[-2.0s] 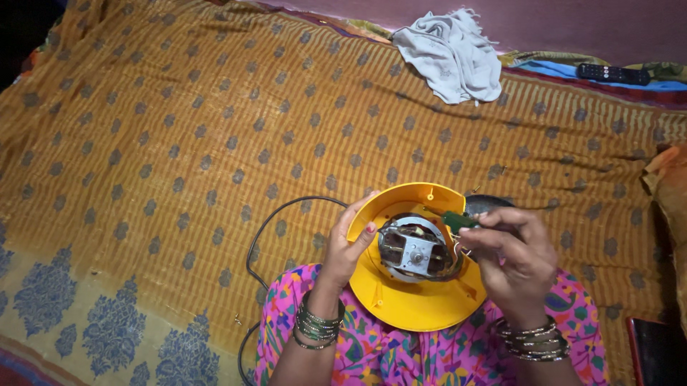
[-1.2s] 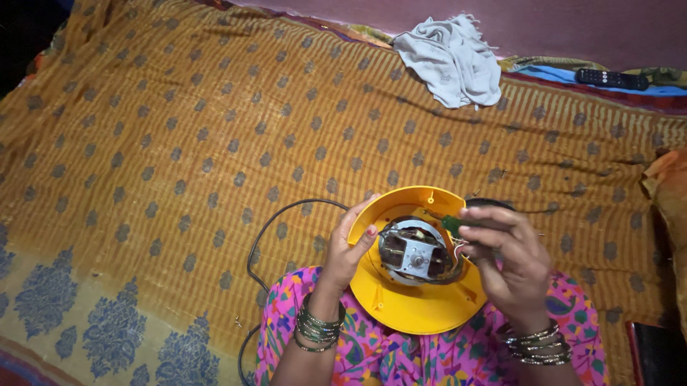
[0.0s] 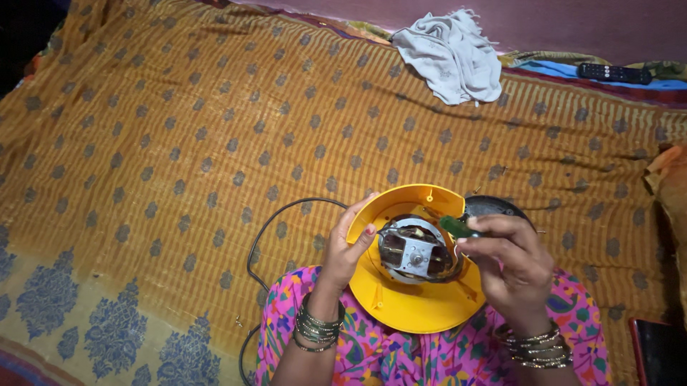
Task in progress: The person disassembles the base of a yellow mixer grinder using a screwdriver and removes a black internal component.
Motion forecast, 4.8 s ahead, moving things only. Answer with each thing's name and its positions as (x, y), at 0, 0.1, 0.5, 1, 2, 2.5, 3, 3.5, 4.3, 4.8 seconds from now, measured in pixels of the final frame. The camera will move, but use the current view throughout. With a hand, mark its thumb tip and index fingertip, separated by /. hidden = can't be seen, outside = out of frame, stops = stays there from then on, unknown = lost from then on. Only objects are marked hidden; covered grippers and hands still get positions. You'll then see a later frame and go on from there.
right hand: (465, 246)/(465, 239) (480, 248)/(462, 239) (461, 244)/(468, 236) (462, 244)/(471, 234) (474, 240)/(472, 230) (476, 243)/(479, 233) (468, 241)/(474, 234) (466, 245)/(472, 236) (466, 243)/(472, 233) (470, 242)/(473, 234)

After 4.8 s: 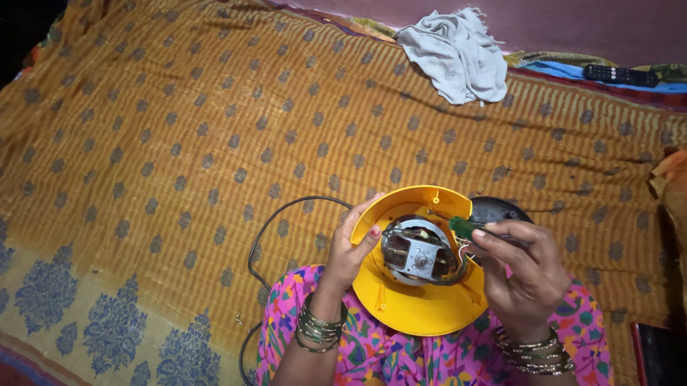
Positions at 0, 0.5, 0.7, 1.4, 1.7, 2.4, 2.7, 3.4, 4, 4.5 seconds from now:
right hand: (477, 242)/(480, 234) (472, 245)/(477, 235) (471, 245)/(476, 233) (472, 240)/(477, 227) (473, 239)/(481, 224) (474, 237)/(483, 227) (470, 241)/(483, 227) (492, 243)/(476, 236) (489, 244)/(470, 237) (476, 240)/(464, 233)

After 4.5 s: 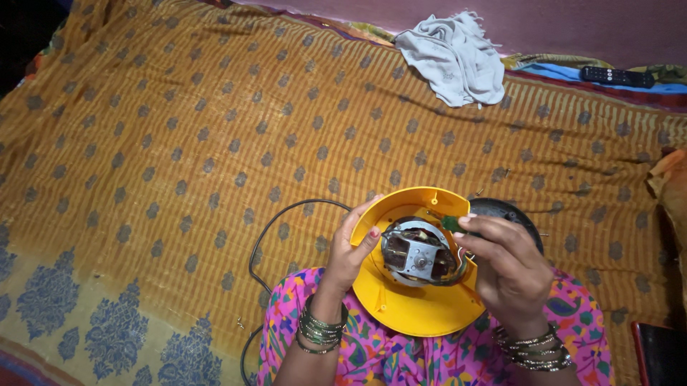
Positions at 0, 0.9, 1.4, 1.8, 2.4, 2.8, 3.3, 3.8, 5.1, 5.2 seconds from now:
right hand: (475, 242)/(462, 235) (471, 244)/(469, 241) (472, 245)/(468, 243) (467, 243)/(467, 234) (471, 241)/(470, 234) (471, 239)/(473, 233) (470, 239)/(473, 231) (469, 237)/(479, 227) (482, 245)/(463, 227) (463, 242)/(463, 228)

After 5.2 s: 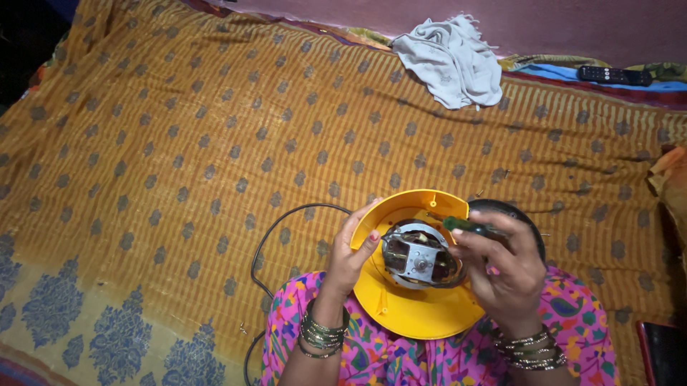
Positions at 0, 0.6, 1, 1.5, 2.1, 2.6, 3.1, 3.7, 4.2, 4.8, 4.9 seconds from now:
green-handled screwdriver: (457, 224) (452, 228) (452, 225) (460, 228) (465, 230) (478, 239) (622, 264) (569, 193) (570, 199) (616, 231) (595, 256)
left hand: (379, 231)/(378, 204) (378, 229)/(377, 203) (377, 230)/(377, 204) (378, 231)/(377, 204) (377, 231)/(377, 205) (377, 230)/(377, 205) (375, 228)/(375, 203) (367, 227)/(370, 202) stops
right hand: (461, 244)/(461, 230) (457, 247)/(463, 236) (462, 247)/(462, 232) (471, 244)/(476, 234) (475, 244)/(482, 238) (488, 255)/(502, 250) (608, 278)/(649, 284) (576, 203)/(591, 200) (575, 210)/(587, 208) (648, 252)/outside (631, 280)/(681, 273)

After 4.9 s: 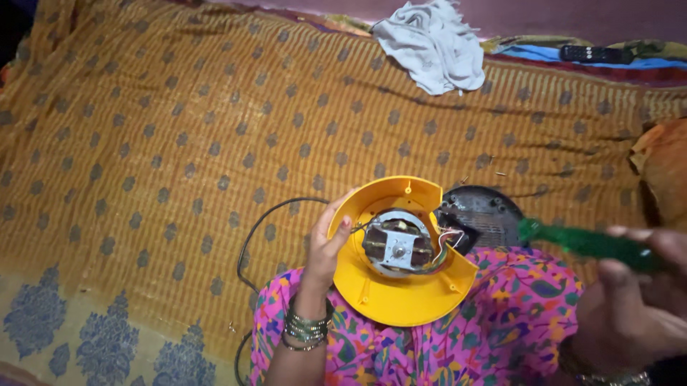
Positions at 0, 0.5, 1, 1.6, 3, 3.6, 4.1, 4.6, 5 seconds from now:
yellow mixer grinder body with motor: (401, 250) (399, 244) (427, 232) (414, 251) (418, 276) (428, 275) (432, 278) stops
green-handled screwdriver: (569, 239) (466, 278) (477, 274) (477, 283) (447, 228) (454, 237) (429, 256) (426, 265) (421, 273)
left hand: (348, 217)/(353, 195) (330, 204)/(347, 186) (358, 193)/(369, 175) (340, 207)/(366, 186) (374, 305)/(371, 222) (399, 299)/(395, 217) (385, 293)/(395, 214) (378, 296)/(393, 214) (378, 299)/(392, 216)
right hand: (603, 260)/(649, 252) (475, 293)/(488, 267) (490, 286)/(510, 267) (504, 307)/(537, 297) (464, 229)/(473, 234) (468, 248)/(475, 236) (452, 269)/(449, 260) (431, 284)/(456, 270) (424, 292)/(455, 282)

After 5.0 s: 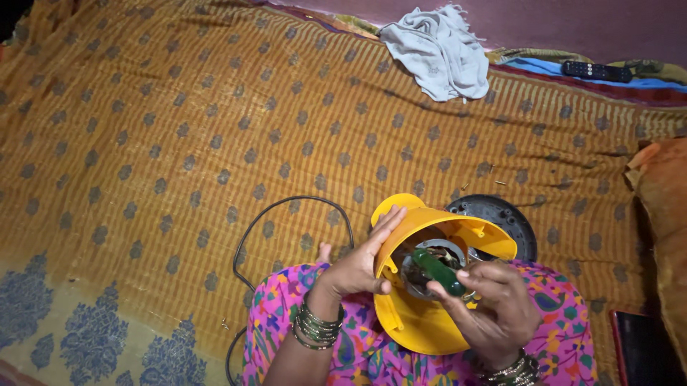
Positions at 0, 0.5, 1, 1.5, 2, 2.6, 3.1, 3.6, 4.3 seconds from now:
green-handled screwdriver: (433, 267) (436, 266) (434, 268) (417, 272) (423, 255) (435, 259) (440, 266) (432, 263) (413, 272)
right hand: (435, 286)/(467, 277) (438, 280)/(473, 270) (434, 282)/(471, 275) (420, 289)/(437, 281) (451, 273)/(442, 260) (437, 272)/(468, 261) (440, 280)/(474, 270) (433, 277)/(467, 266) (410, 286)/(431, 274)

